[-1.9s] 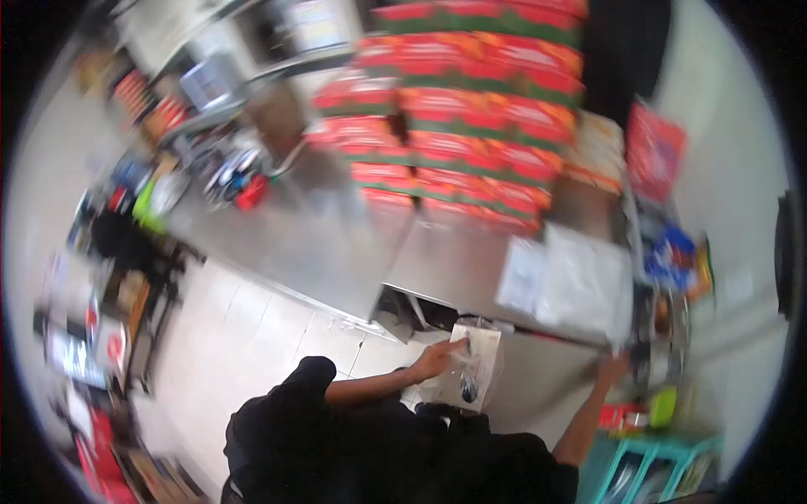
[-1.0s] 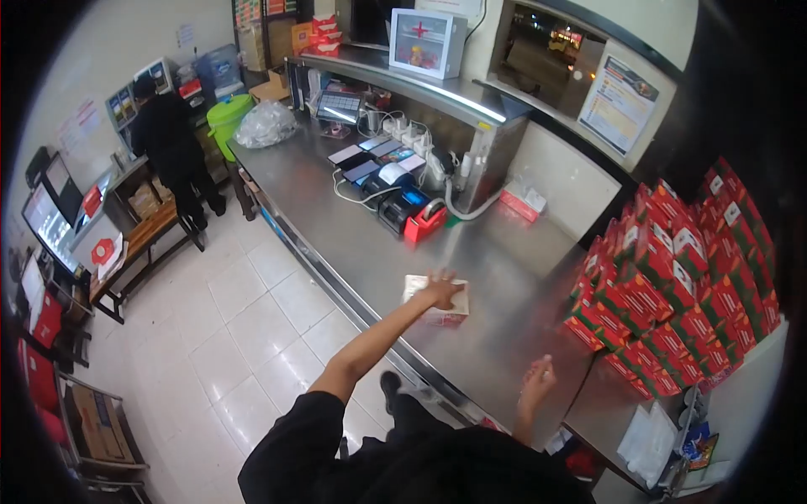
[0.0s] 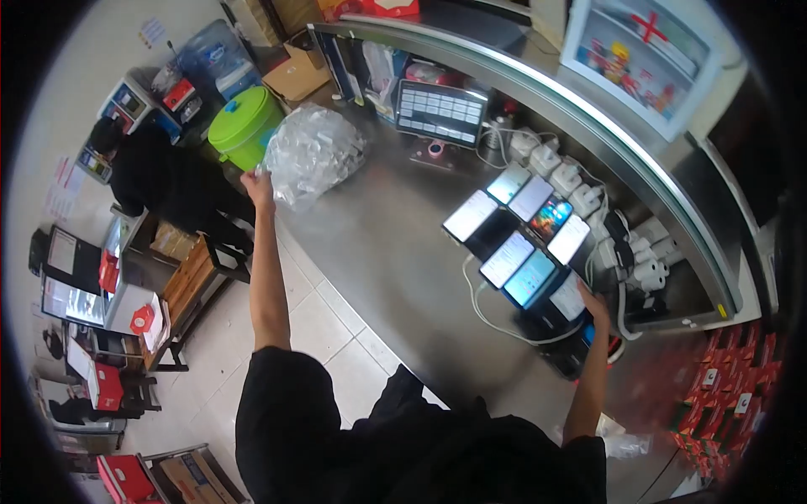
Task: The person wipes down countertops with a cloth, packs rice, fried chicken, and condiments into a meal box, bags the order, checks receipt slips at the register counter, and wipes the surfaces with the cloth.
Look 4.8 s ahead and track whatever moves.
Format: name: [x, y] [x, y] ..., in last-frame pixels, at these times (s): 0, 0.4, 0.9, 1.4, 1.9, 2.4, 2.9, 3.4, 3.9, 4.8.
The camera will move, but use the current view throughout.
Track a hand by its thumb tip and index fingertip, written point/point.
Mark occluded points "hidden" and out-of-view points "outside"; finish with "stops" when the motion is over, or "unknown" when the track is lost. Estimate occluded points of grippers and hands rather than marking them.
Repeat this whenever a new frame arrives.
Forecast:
white receipt slip: [570, 297] [562, 274] [571, 261] [563, 256] [544, 236] [541, 235] [516, 258] [583, 405] [580, 400] [580, 387]
left hand: [264, 169]/[258, 171] [312, 106]/[305, 101] [401, 88]/[402, 87] [402, 88]/[403, 87] [405, 113]/[403, 107] [399, 116]/[390, 108] [514, 254]/[522, 247] [571, 385]/[573, 391] [569, 399]/[569, 394] [572, 382]/[570, 380]
right hand: [579, 279]/[583, 289] [571, 294]/[575, 293] [596, 294]/[603, 294] [593, 290]/[598, 291] [578, 278]/[586, 280] [577, 270]/[584, 276] [516, 275]/[526, 273] [585, 397]/[601, 393] [569, 402]/[571, 396] [595, 393]/[595, 392]

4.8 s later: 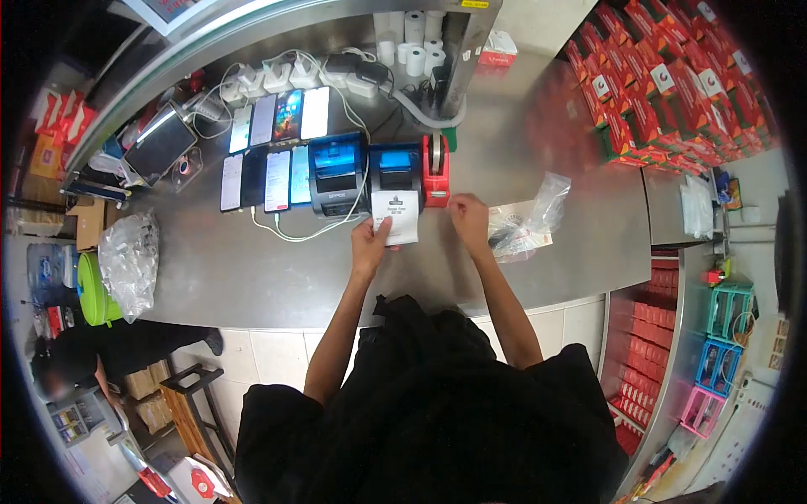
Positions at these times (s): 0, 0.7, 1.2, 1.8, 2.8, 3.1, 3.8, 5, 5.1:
meal box in clear plastic bag: [518, 228] [518, 228] [518, 228] [518, 228] [531, 234] [543, 173] [676, 499] hidden hidden
white receipt slip: [396, 217] [383, 224] [391, 217] [503, 230] [522, 234] [537, 174] [677, 503] hidden hidden
left hand: [390, 218]/[393, 218] [376, 227]/[380, 225] [383, 219]/[386, 220] [482, 227]/[479, 238] [497, 219]/[503, 206] [496, 183]/[498, 165] unknown
right hand: [449, 202]/[451, 199] [433, 186]/[434, 182] [452, 205]/[453, 198] [502, 255]/[519, 255] [514, 259]/[522, 260] [531, 190]/[538, 193] outside unknown

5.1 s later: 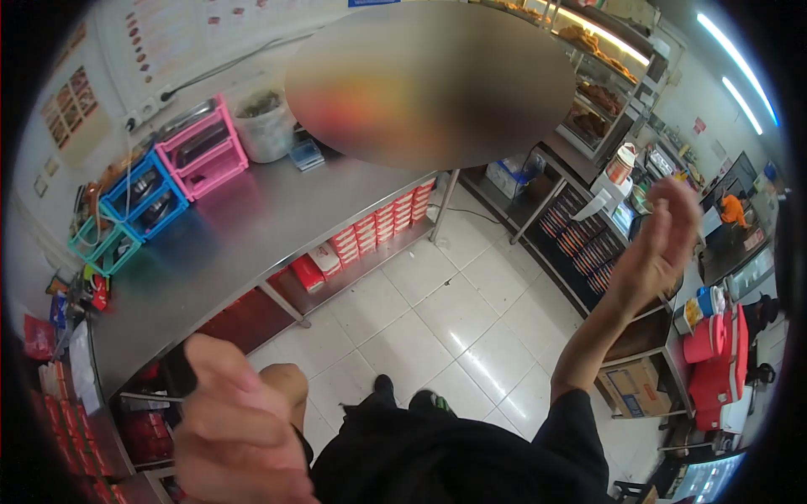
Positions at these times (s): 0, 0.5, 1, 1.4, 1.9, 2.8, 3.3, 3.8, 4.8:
orange cloth: [416, 182] [409, 129] [481, 178] [379, 267] [324, 294] [424, 231] [417, 236] [422, 230] [362, 288]
left hand: outside [393, 103]/[386, 103] [368, 238]/[372, 240] [346, 291]/[345, 295] [332, 277]/[320, 277] [332, 272]/[318, 279] [323, 278]/[313, 285] [317, 283]/[312, 287] [309, 277]/[293, 283]
right hand: [658, 208]/[665, 182] [409, 136]/[413, 128] [479, 172]/[482, 170] [379, 268]/[370, 266] [334, 293]/[328, 290] [424, 227]/[426, 222] [415, 230]/[419, 229] [421, 219]/[427, 212] [357, 283]/[352, 279]

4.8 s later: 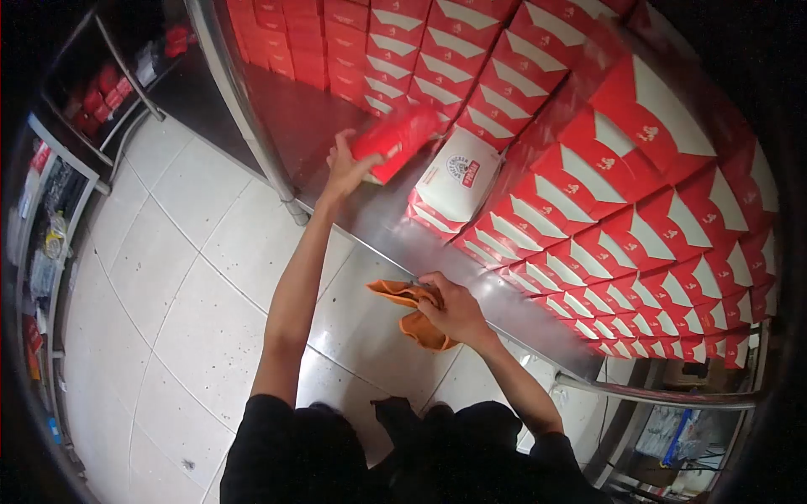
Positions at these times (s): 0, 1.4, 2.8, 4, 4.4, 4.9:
orange cloth: [417, 314] [308, 246] [212, 85] [70, 153] hidden hidden
left hand: [382, 160]/[352, 135] [230, 47]/[215, 28] [71, 380]/[78, 390] [37, 215]/[41, 224] unknown
right hand: [424, 300]/[430, 281] [317, 190]/[295, 191] [209, 79]/[223, 67] [70, 144]/[74, 142] unknown

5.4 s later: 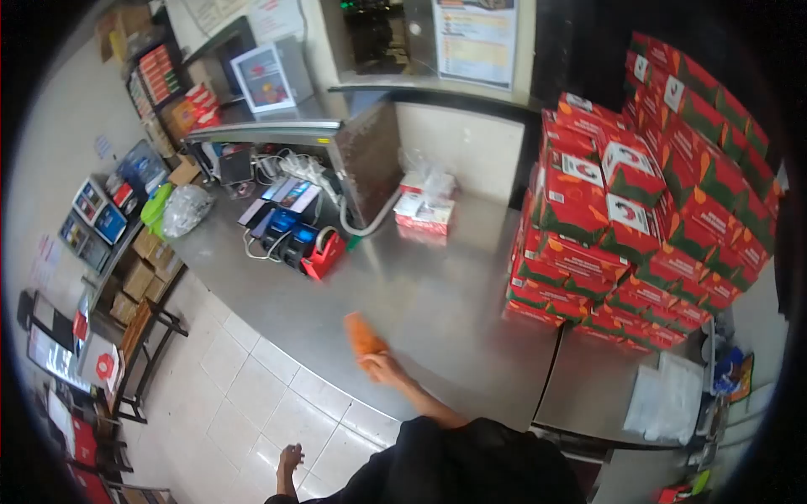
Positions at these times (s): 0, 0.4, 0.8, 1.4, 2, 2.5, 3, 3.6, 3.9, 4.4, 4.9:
meal box in clear plastic bag: [425, 212] [425, 212] [425, 212] [425, 212] [423, 206] [414, 202] [408, 208] stops
orange cloth: [366, 344] [444, 363] [368, 334] [403, 349] [479, 230] [428, 254] [390, 251] [378, 364] [347, 353] [226, 271] [234, 274]
left hand: [298, 446]/[301, 454] [371, 418]/[385, 425] [242, 409]/[264, 408] [289, 312]/[303, 318] [427, 219]/[436, 204] [411, 213]/[422, 200] [356, 257]/[353, 248] [212, 362]/[212, 356] [178, 386]/[179, 386] [198, 248]/[201, 244] [190, 267]/[194, 268]
right hand: [381, 352]/[378, 348] [444, 396]/[460, 382] [342, 336]/[355, 317] [419, 330]/[435, 321] [461, 215]/[476, 207] [407, 256]/[413, 241] [369, 253]/[374, 238] [368, 362]/[378, 353] [339, 344]/[348, 339] [223, 269]/[231, 264] [223, 263]/[233, 255]

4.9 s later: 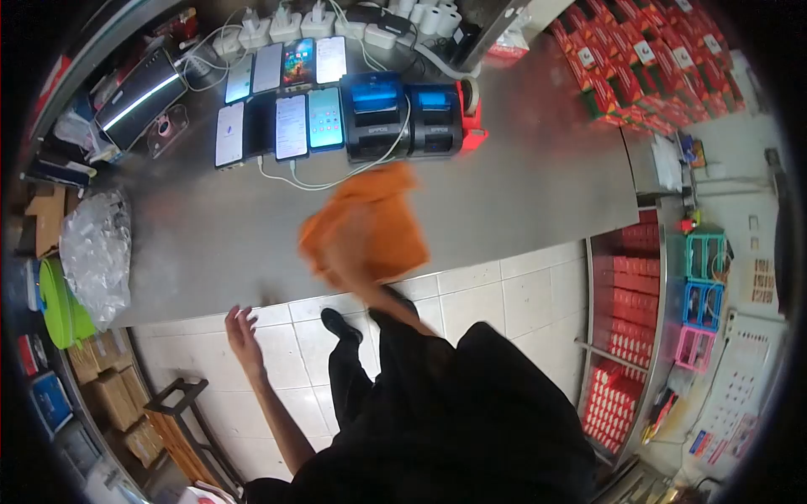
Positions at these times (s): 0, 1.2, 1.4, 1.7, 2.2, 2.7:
orange cloth: [366, 231] [158, 207] [147, 245] [155, 222] [105, 280] [105, 228]
clear plastic bag of paper scraps: [96, 255] [90, 255] [71, 293] [84, 403] [125, 409] [123, 371]
left hand: [240, 315]/[238, 306] [81, 304]/[80, 304] [52, 343]/[51, 342] [68, 433]/[66, 436] [125, 436]/[130, 440] [122, 422]/[126, 427]
right hand: [309, 238]/[324, 206] [140, 220]/[145, 204] [141, 268]/[139, 252] [141, 227]/[146, 207] [107, 305]/[105, 292] [95, 234]/[95, 218]

